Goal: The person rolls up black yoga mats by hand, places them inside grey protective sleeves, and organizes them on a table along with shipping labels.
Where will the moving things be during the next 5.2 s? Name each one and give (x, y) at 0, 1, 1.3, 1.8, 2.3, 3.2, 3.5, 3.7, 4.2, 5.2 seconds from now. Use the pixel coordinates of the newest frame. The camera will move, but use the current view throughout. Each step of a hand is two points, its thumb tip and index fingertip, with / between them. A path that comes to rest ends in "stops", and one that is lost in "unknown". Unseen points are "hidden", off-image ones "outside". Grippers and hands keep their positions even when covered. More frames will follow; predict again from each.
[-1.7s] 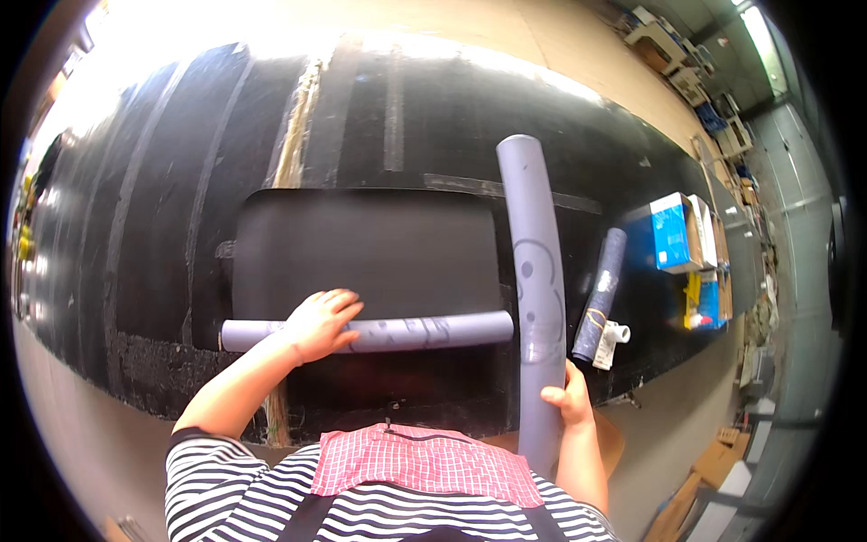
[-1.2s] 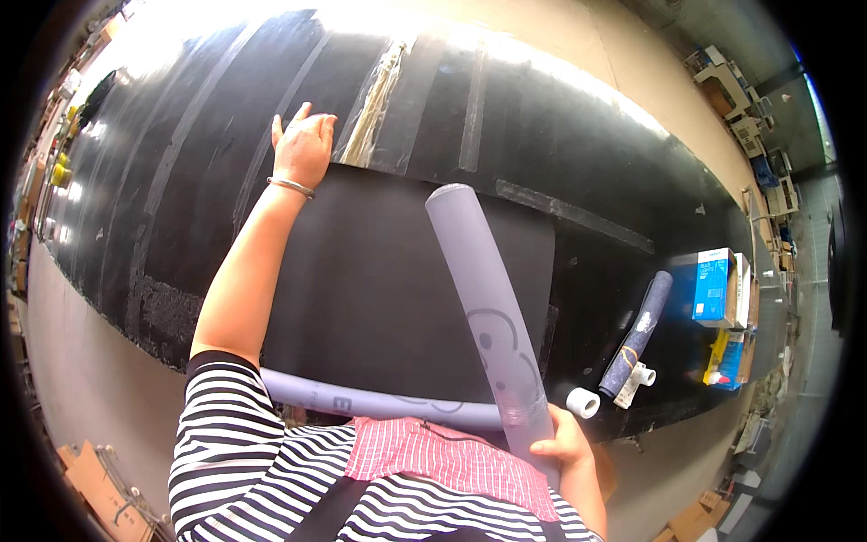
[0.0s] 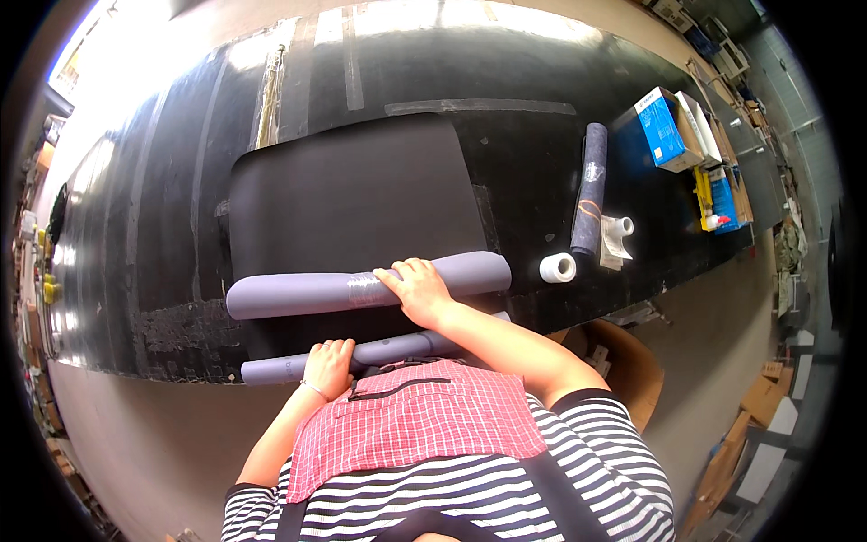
black and purple yoga mat: (355, 244) (361, 235) (361, 235) (361, 235) (361, 197) (348, 175) (350, 187) (348, 207) (358, 212) (386, 209)
rolled purple yoga mat with film band: (368, 287) (387, 315) (391, 314) (388, 317) (387, 300) (363, 201) (365, 212) (379, 247) (407, 324) (397, 319)
left hand: (347, 374)/(351, 349) (343, 365)/(346, 318) (354, 351)/(348, 309) (312, 196)/(306, 168) (293, 103)/(286, 107) (386, 328)/(384, 292) (401, 359)/(397, 347) (399, 368)/(399, 359) (389, 369)/(389, 366) (370, 352)/(372, 346)
right hand: (402, 289)/(379, 270) (435, 334)/(424, 325) (455, 304)/(450, 289) (435, 334)/(422, 293) (432, 312)/(420, 277) (398, 213)/(387, 175) (406, 219)/(395, 195) (423, 256)/(410, 230) (451, 323)/(430, 298) (406, 323)/(394, 310)

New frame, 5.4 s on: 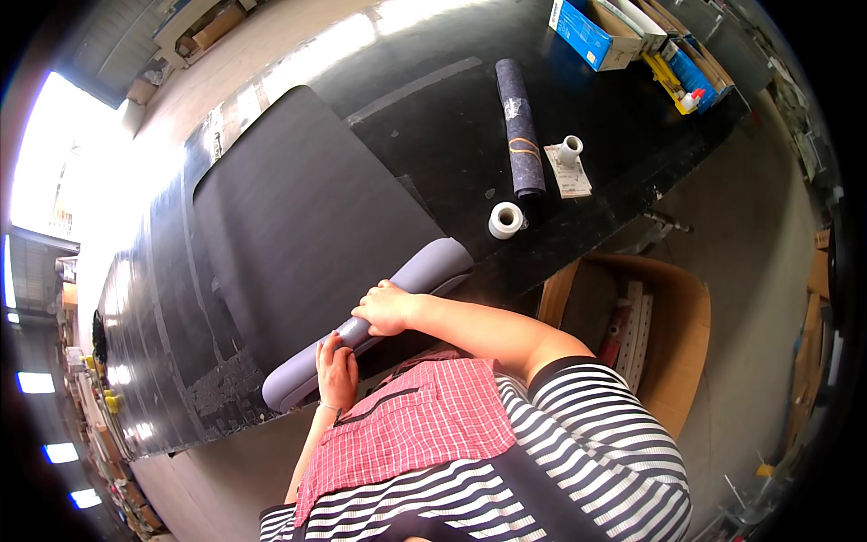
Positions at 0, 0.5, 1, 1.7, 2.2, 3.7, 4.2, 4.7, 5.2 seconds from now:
black and purple yoga mat: (318, 237) (314, 235) (311, 235) (307, 231) (297, 245) (305, 245) (315, 252) (319, 248) (320, 242)
rolled purple yoga mat with film band: (366, 325) (354, 309) hidden hidden (356, 321) (383, 334) (391, 344) (386, 340) hidden
left hand: (349, 356)/(349, 351) (329, 326)/(328, 322) (333, 324)/(326, 309) (355, 335)/(335, 305) (332, 356)/(301, 340) (376, 375)/(353, 342) (373, 388)/(356, 360) (371, 389)/(348, 360) (373, 371)/(351, 340)
right hand: (373, 330)/(362, 317) (370, 331)/(352, 299) (372, 323)/(354, 295) (382, 317)/(357, 287) (437, 253)/(451, 216) (437, 317)/(406, 293) (444, 325)/(415, 305) (436, 326)/(414, 302) (418, 317)/(384, 291)

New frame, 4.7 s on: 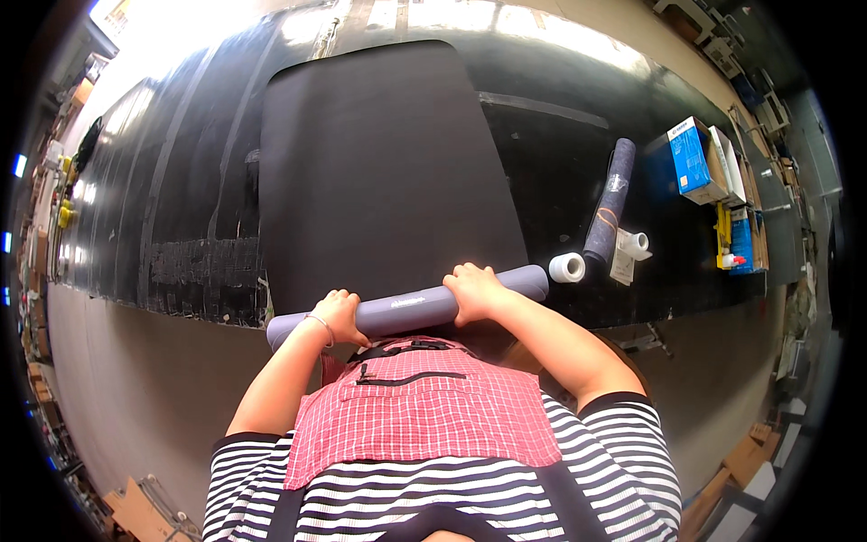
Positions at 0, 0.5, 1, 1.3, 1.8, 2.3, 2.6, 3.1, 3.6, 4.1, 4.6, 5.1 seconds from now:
black and purple yoga mat: (386, 187) (395, 181) (396, 173) (392, 165) (391, 141) (365, 138) (395, 186) (399, 189) (404, 142) (437, 233) (434, 238) (419, 237)
wide roll of clear wrapping film: (566, 268) (566, 268) (566, 268) (566, 268) (566, 268) hidden hidden hidden hidden hidden (560, 280) (449, 198)
left hand: (365, 347)/(354, 307) (378, 332)/(372, 291) (378, 317)/(372, 263) (368, 294)/(364, 252) (376, 207)/(367, 192) (368, 203)/(365, 156) (396, 251)/(396, 207) (417, 226)/(407, 190) (414, 162)/(409, 120) (422, 260)/(423, 211) (421, 271)/(418, 223) (430, 237)/(425, 214)
right hand: (462, 321)/(453, 289) (455, 306)/(435, 265) (442, 294)/(424, 259) (407, 282)/(409, 243) (395, 198)/(402, 178) (393, 152)/(406, 161) (429, 196)/(441, 204) (451, 162)/(456, 165) (449, 124)/(457, 125) (510, 184)/(507, 183) (569, 277)/(567, 271) (448, 196)/(446, 195)

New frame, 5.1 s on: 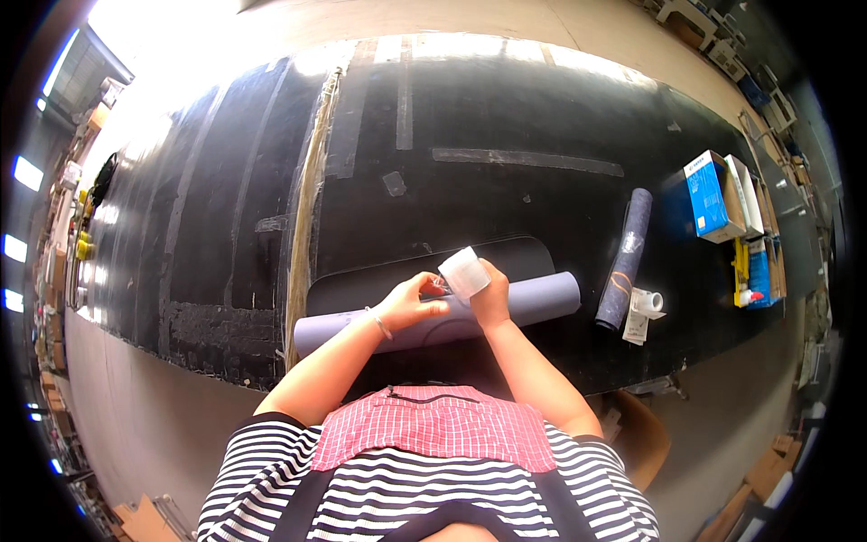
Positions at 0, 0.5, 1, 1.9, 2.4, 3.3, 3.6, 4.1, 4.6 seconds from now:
black and purple yoga mat: (433, 312) (439, 333) (443, 313) (410, 206) (438, 297) (443, 321) (447, 260) (456, 217) (474, 260)
wide roll of clear wrapping film: (463, 274) (482, 336) (458, 297) (423, 229) (454, 340) (472, 357) (468, 223) (448, 267) (516, 331)
left hand: (445, 313)/(440, 287) (431, 304)/(437, 306) (428, 323)/(428, 298) (405, 232)/(400, 191) (427, 325)/(423, 292) (435, 351)/(439, 307) (443, 315)/(436, 256) (434, 236)/(443, 196) (464, 275)/(453, 255)
right hand: (463, 272)/(461, 270) (473, 327)/(484, 302) (448, 294)/(457, 271) (419, 228)/(414, 211) (453, 324)/(447, 314) (458, 364)/(460, 349) (459, 234)/(465, 208) (446, 272)/(447, 261) (520, 331)/(528, 332)

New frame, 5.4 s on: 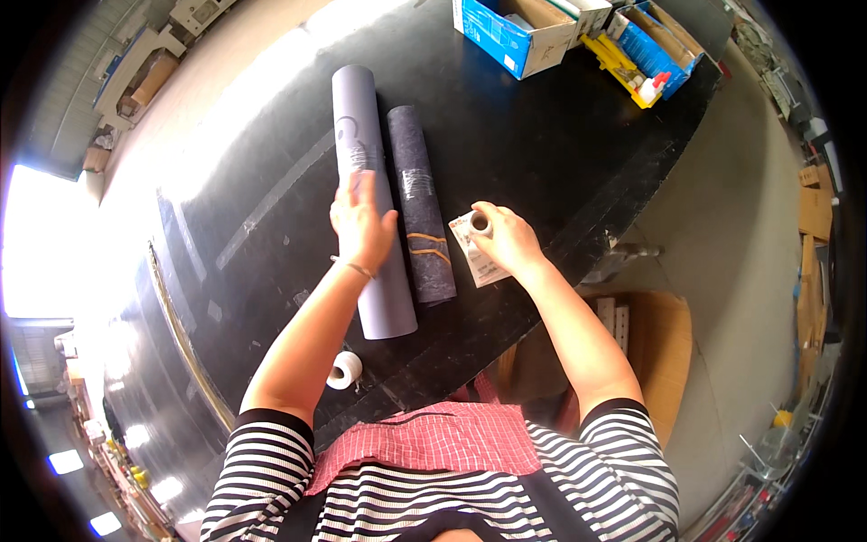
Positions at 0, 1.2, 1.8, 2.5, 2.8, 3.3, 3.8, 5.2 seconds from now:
black and purple yoga mat: (367, 203) (349, 192) stops
small white film roll: (480, 222) (505, 198) stops
stack of shipping labels: (478, 253) (478, 253) (478, 253) (478, 253) (478, 253) (487, 260) (466, 307) (308, 421)
single white shipping label: hidden (493, 197) (500, 213) (504, 214) (524, 201) (553, 203) (480, 293) (344, 387)
left hand: (388, 217)/(367, 186) (473, 244)/(482, 206) (466, 234)/(464, 218) (465, 234)/(463, 217) (465, 240)/(463, 224) (469, 253)/(468, 241) (454, 325)/(451, 306) (337, 428)/(354, 404)
right hand: (472, 235)/(474, 206) (499, 218)/(507, 182) (509, 226)/(526, 210) (515, 213)/(522, 208) (541, 204)/(544, 201) (563, 210)/(576, 197) (483, 295)/(465, 291) (355, 399)/(356, 385)

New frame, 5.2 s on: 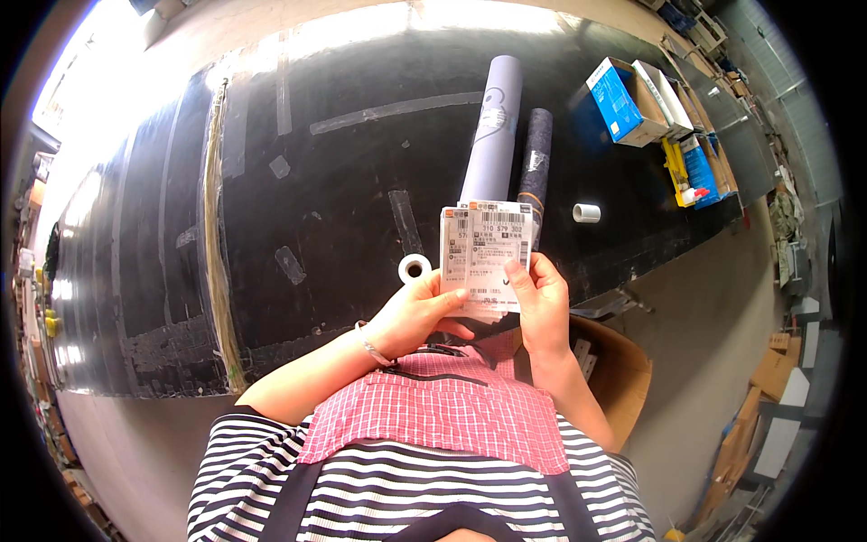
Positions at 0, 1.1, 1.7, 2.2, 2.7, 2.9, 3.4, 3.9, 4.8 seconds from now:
stack of shipping labels: (467, 264) (474, 253) (476, 255) (478, 260) (481, 264) (480, 265) (487, 267) (478, 269) (491, 263)
single white shipping label: (499, 255) (553, 248) (583, 230) (539, 231) (524, 237) (524, 237) (525, 237) (525, 237) (610, 222)
left hand: (467, 291)/(480, 281) (460, 280)/(475, 263) (463, 286)/(475, 268) (460, 287)/(479, 275) (460, 292)/(483, 284) (461, 292)/(483, 285) unknown
right hand: (511, 265)/(502, 260) (568, 253)/(564, 237) (575, 252)/(577, 242) (533, 262)/(528, 252) (528, 273)/(518, 260) (526, 276)/(517, 260) (525, 276)/(517, 261) (523, 273)/(519, 265) (590, 255)/(616, 219)

